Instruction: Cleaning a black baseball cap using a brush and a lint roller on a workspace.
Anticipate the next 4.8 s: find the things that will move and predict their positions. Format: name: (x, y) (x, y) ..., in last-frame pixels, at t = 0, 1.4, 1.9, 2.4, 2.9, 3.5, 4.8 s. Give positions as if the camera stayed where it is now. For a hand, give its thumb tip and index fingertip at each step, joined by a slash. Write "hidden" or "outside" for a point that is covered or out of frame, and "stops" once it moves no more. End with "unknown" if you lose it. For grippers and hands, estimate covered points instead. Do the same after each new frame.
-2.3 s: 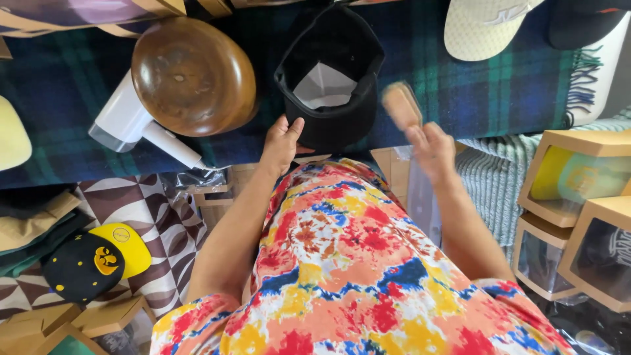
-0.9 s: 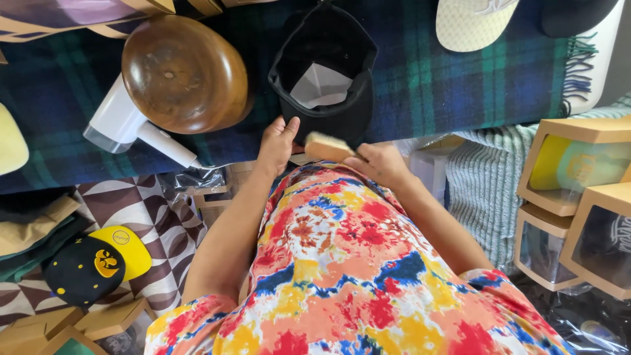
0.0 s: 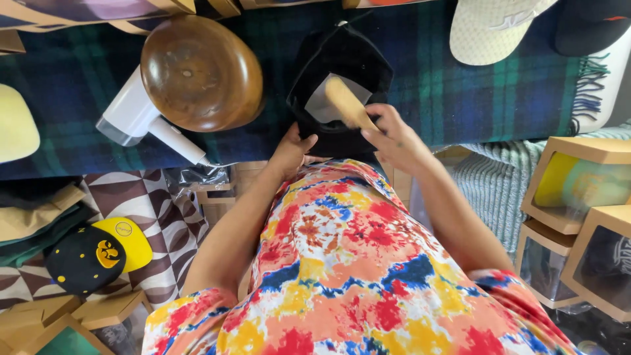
black baseball cap: (340, 89) (343, 95) (342, 94) (344, 97) (334, 87) (332, 99) (338, 107)
wooden bristle brush: (351, 106) (330, 121) (361, 97) (341, 101) (317, 118) (364, 97) (371, 89)
left hand: (316, 133)/(311, 120) (311, 132)/(308, 127) (309, 134)/(307, 123) (311, 135)/(310, 125) (313, 132)/(308, 126) (297, 128)/(296, 119) (299, 125)/(293, 102)
right hand: (367, 133)/(368, 111) (342, 141)/(341, 128) (374, 119)/(374, 101) (353, 114)/(354, 103) (334, 132)/(331, 125) (375, 109)/(383, 109) (379, 106)/(383, 89)

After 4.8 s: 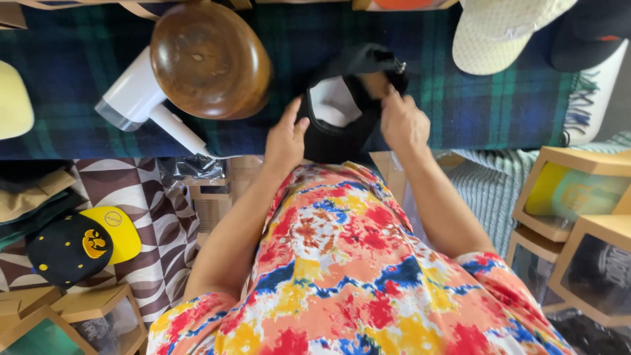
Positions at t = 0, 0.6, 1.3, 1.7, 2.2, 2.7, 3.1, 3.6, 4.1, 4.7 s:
black baseball cap: (345, 102) (342, 94) (330, 96) (341, 94) (342, 93) (335, 95) (340, 96) (345, 94) (344, 92) (337, 87)
wooden bristle brush: (378, 87) (380, 85) (381, 88) (383, 89) (343, 112) (344, 124) (349, 105) (389, 106) (390, 108) (350, 115)
left hand: (306, 118)/(301, 95) (314, 109)/(287, 72) (284, 117)/(277, 107) (298, 119)/(287, 107) (301, 121)/(289, 111) (295, 116)/(283, 102) (304, 118)/(293, 105) (301, 115)/(294, 107) (305, 112)/(296, 105) (300, 109)/(291, 102)
right hand: (385, 104)/(390, 87) (391, 102)/(394, 87) (382, 108)/(392, 107) (383, 113)/(394, 115) (353, 138)/(361, 137) (359, 148)/(366, 147) (355, 124)/(362, 122) (388, 126)/(396, 132) (390, 134)/(399, 136) (360, 145)/(369, 139)

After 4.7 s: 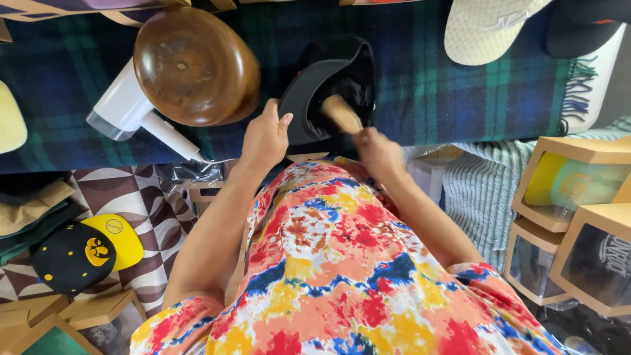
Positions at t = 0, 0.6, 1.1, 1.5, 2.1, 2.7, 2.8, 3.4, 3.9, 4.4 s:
black baseball cap: (327, 91) (341, 91) (333, 64) (338, 74) (350, 69) (340, 70) (339, 73) (353, 70) (356, 70) (347, 70)
wooden bristle brush: (344, 116) (381, 112) (341, 94) (352, 136) (332, 130) (313, 124) (326, 141) (342, 113) (344, 98) (342, 98)
left hand: (291, 115)/(283, 108) (299, 111)/(298, 97) (302, 63)/(295, 56) (307, 62)/(305, 59) (328, 50)/(327, 40) (316, 50)/(315, 49) (313, 51)/(314, 49) (339, 55)/(330, 59) (333, 57)/(327, 62) (326, 49)/(325, 47)
right hand: (355, 147)/(365, 140) (392, 133)/(401, 135) (360, 116)/(369, 108) (373, 149)/(379, 149) (349, 139)/(363, 135) (330, 137)/(344, 132) (349, 144)/(356, 142) (358, 137)/(364, 137) (359, 122)/(370, 124) (362, 121)/(363, 119)

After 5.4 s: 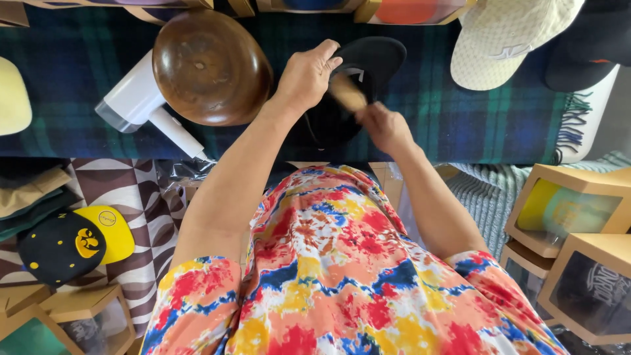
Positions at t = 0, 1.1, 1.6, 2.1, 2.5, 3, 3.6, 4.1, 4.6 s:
black baseball cap: (353, 87) (355, 90) (362, 92) (370, 98) (365, 95) (372, 98) (362, 105) (364, 104) (362, 77)
wooden bristle brush: (349, 97) (359, 93) (352, 132) (335, 137) (362, 106) (341, 138) (366, 106) (331, 147) (361, 140)
left hand: (339, 61)/(339, 57) (345, 60)/(344, 64) (347, 67)/(346, 63) (355, 78)/(362, 69) (353, 74)/(354, 71) (356, 76)/(355, 68) (351, 82)/(350, 75) (345, 76)/(343, 70) (324, 66)/(320, 63)
right hand: (360, 116)/(368, 118) (366, 113)/(377, 120) (363, 156)/(377, 158) (351, 152)/(351, 146) (370, 131)/(380, 135) (351, 158)/(361, 153) (369, 129)/(378, 134) (345, 160)/(353, 161) (382, 154)/(385, 149)

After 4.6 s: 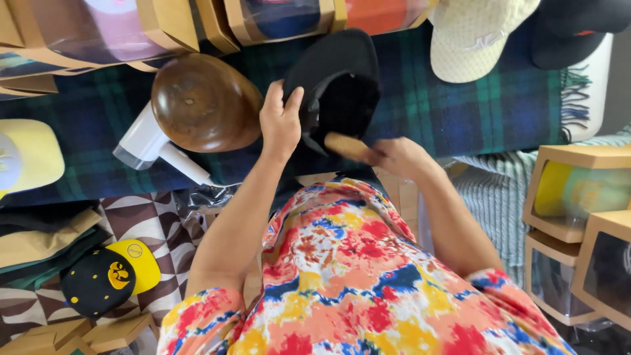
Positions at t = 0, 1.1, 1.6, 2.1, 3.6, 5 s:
black baseball cap: (333, 91) (343, 100) (330, 112) (328, 117) stops
wooden bristle brush: (349, 148) (322, 120) (335, 131) (357, 104) (372, 105) (378, 116)
left hand: (296, 87)/(293, 85) (311, 144)/(303, 135) (309, 154)/(303, 146) (303, 151)/(297, 145) (294, 134)/(281, 121) (287, 130)/(277, 119)
right hand: (371, 158)/(374, 154) (339, 142)/(338, 138) (346, 145)/(348, 137) (363, 126)/(372, 122) (368, 125)/(382, 128) (378, 136)/(390, 137)

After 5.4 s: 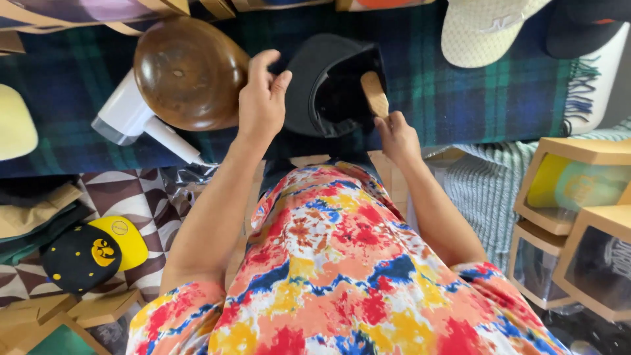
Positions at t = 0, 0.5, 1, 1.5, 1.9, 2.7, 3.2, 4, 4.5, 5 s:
black baseball cap: (332, 87) (332, 84) (344, 59) (350, 84) (358, 75) (358, 81) (363, 91) (364, 93) (368, 88) (364, 96)
wooden bristle brush: (376, 97) (382, 91) (341, 74) (356, 86) (351, 98) (339, 131) (335, 144) (356, 109) (356, 95) (334, 139)
left hand: (286, 75)/(276, 56) (297, 110)/(292, 111) (314, 54)/(308, 32) (341, 59)/(338, 50) (338, 54)/(342, 50) (340, 64)/(337, 60) (339, 65)/(344, 64) (349, 72)/(350, 70) stops
right hand: (379, 119)/(390, 129) (385, 114)/(394, 122) (349, 96)/(361, 98) (366, 102)/(381, 105) (358, 122)/(370, 124) (358, 139)/(379, 142) (351, 165)/(367, 163) (364, 128)/(379, 132) (360, 115)/(373, 117) (349, 156)/(368, 157)

